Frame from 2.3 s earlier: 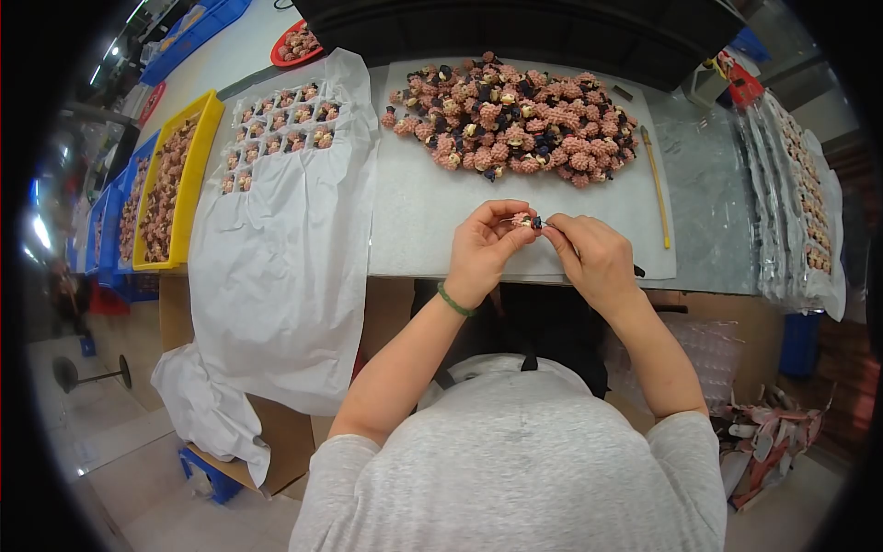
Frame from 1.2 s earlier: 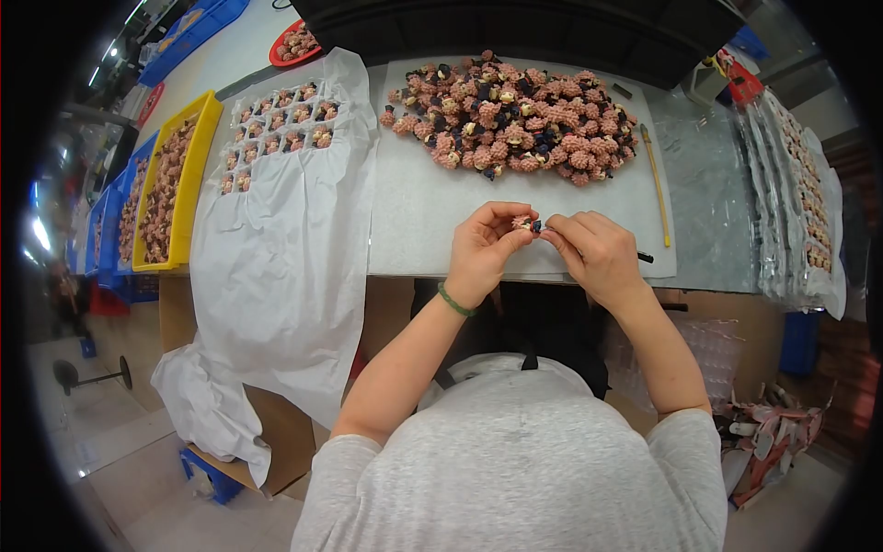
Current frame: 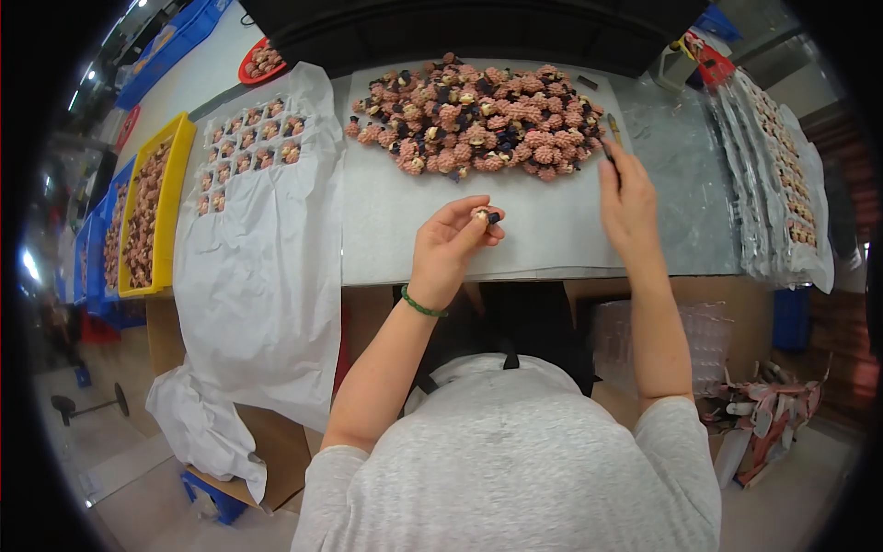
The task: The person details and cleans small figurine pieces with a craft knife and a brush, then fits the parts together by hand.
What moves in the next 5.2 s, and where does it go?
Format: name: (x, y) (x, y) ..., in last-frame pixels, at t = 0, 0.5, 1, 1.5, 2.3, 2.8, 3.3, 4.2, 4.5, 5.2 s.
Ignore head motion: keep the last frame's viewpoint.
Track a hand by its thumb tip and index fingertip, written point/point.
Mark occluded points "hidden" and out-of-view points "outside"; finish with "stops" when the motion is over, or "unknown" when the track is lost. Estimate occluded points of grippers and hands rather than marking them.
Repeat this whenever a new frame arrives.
black craft knife: (615, 172) (615, 188) (613, 183) (616, 187) (621, 208) stops
right hand: (601, 164)/(603, 144) (605, 179)/(612, 160) (601, 175)/(612, 156) (605, 168)/(617, 149) (793, 291)/(672, 342) (445, 314)/(312, 364) (491, 314)/(348, 365) (511, 320)/(506, 290) (519, 347)/(529, 314) (525, 325)/(526, 309)

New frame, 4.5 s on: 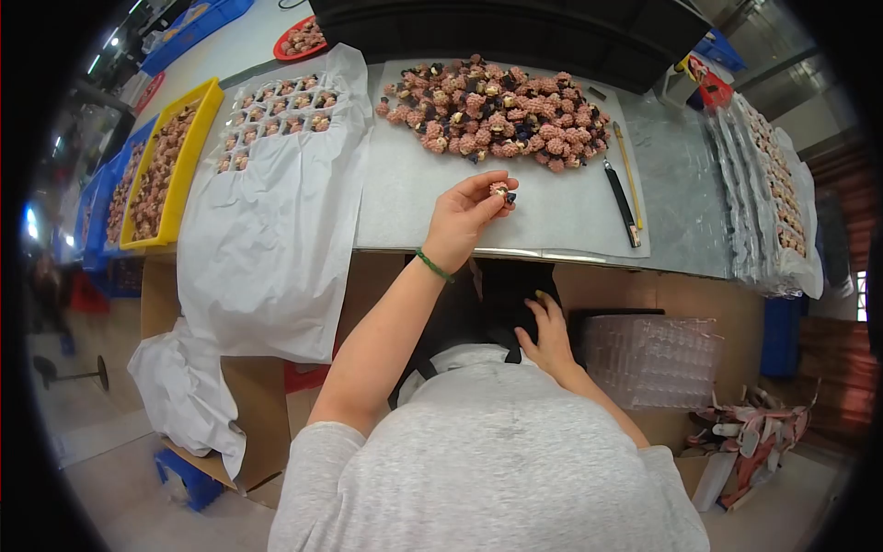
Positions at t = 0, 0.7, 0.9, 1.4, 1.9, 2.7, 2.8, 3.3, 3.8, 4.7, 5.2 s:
black craft knife: (622, 201) (622, 201) (622, 201) (621, 189) (550, 199) (571, 184) stops
right hand: (518, 332)/(530, 300) (524, 314)/(526, 299) (525, 333)/(522, 324) (616, 187)/(617, 172) (545, 198)/(541, 186) (528, 204)/(532, 187) (527, 206)/(532, 187) (526, 208)/(528, 185) (525, 209)/(530, 188) stops

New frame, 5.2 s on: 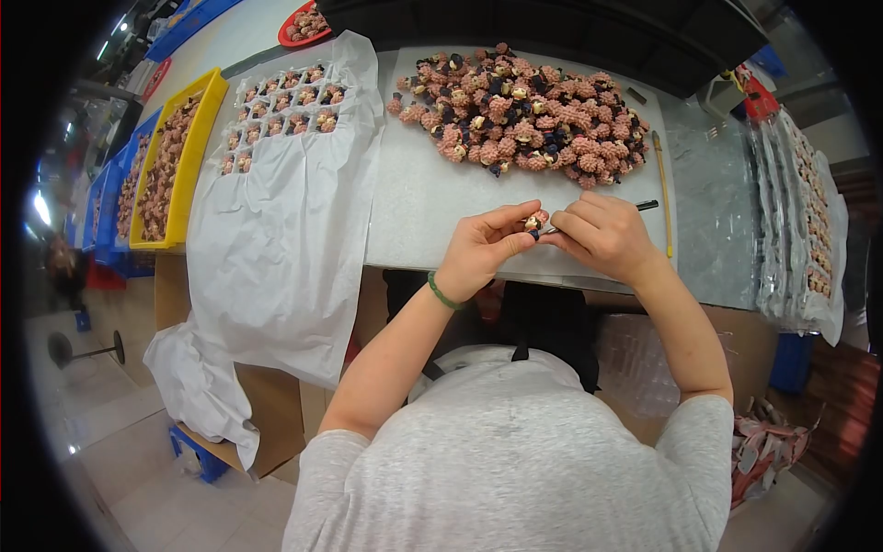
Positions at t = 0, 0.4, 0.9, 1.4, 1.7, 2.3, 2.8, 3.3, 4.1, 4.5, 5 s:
pink-haired figurine: (535, 224) (536, 224) (526, 225) (511, 218) (501, 214) (498, 209) (516, 219) (515, 224) (521, 216) (511, 225) (505, 232)
black craft knife: (600, 218) (602, 220) (592, 229) (634, 236) (656, 206) (651, 223) stops
yellow-handled brush: (665, 193) (665, 193) (665, 193) (665, 193) (665, 193) (695, 192) (637, 249) (664, 257) (660, 213) stops
left hand: (529, 240)/(538, 203) (530, 239)/(537, 203) (524, 228)/(535, 208) (508, 212)/(519, 202) (503, 213)/(507, 187) (483, 204)/(494, 189) (505, 220)/(513, 197) (504, 221)/(511, 200) (506, 210)/(518, 204) (496, 219)/(504, 201) (494, 213)/(505, 216)
right hand: (551, 239)/(559, 224) (551, 240)/(561, 224) (553, 232)/(563, 215) (612, 222)/(615, 204) (649, 194)/(657, 184) (708, 170)/(705, 143) (581, 236)/(566, 228) (620, 204)/(618, 194) (629, 205)/(631, 178) (523, 235)/(521, 218) (518, 243)/(511, 230)

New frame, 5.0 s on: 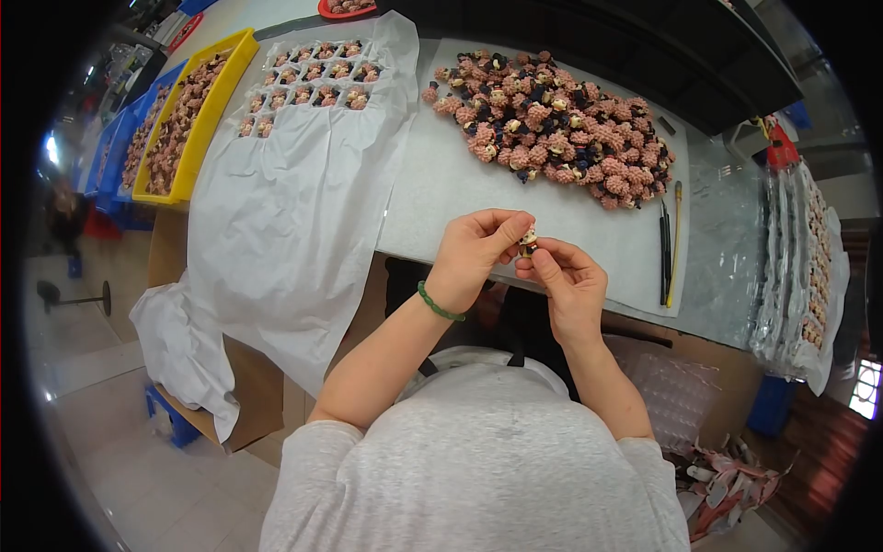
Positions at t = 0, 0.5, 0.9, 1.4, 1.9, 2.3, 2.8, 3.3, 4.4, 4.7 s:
pink-haired figurine: (527, 240) (527, 239) (499, 226) (479, 229) (473, 226) (479, 233) (498, 225) (394, 208) (303, 133) (291, 123)
pink-haired figurine: hidden hidden hidden (543, 140) (519, 229) (526, 227) (518, 255) hidden hidden hidden
left hand: (520, 220)/(529, 224) (520, 216)/(533, 224) (487, 203)/(512, 201) (488, 193)/(505, 195) (500, 215)/(515, 205) (506, 227)/(519, 206) (506, 231)/(514, 206) (413, 207)/(409, 164) (336, 126)/(324, 92) (469, 198)/(478, 166)
right hand: (539, 253)/(534, 239) (535, 256)/(534, 240) (539, 183)/(548, 161) (537, 156)/(555, 129) (517, 251)/(531, 217) (530, 249)/(550, 211) (520, 238)/(522, 232) (515, 227)/(503, 225) (542, 262)/(548, 223) (630, 511)/(647, 331)

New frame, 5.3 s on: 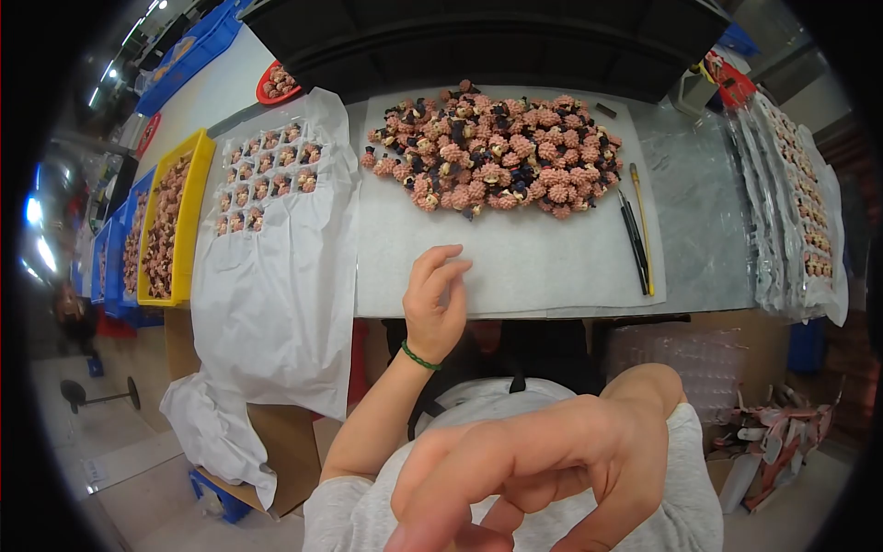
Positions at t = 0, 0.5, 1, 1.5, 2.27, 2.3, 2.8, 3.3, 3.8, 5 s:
left hand: (455, 277)/(464, 265) (455, 280)/(465, 268) (455, 281)/(464, 270) (456, 282)/(463, 270) (453, 282)/(462, 271) (453, 282)/(462, 271) (454, 281)/(465, 269) (459, 279)/(468, 269) (462, 280)/(464, 277) outside
right hand: outside/(383, 534) outside/(370, 551) outside (496, 542)/(381, 410) (511, 362)/(515, 312) (513, 374)/(516, 331) (580, 328)/(590, 304) (598, 307)/(606, 294) (566, 346)/(569, 326) (501, 337)/(492, 317)

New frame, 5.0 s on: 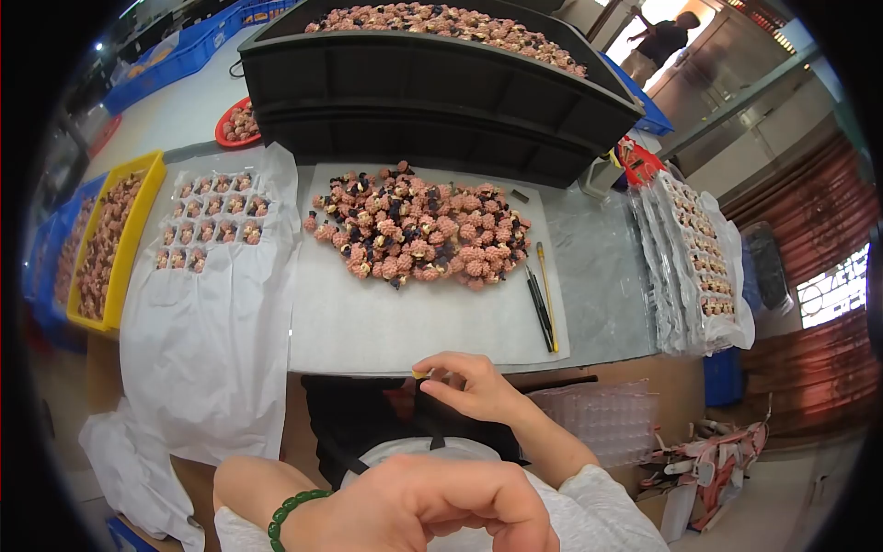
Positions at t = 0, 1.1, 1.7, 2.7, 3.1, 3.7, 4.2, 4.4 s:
left hand: outside (366, 321)/(366, 314) (427, 538)/(433, 494) outside outside/(442, 542) outside outside/(455, 548) outside/(458, 545)

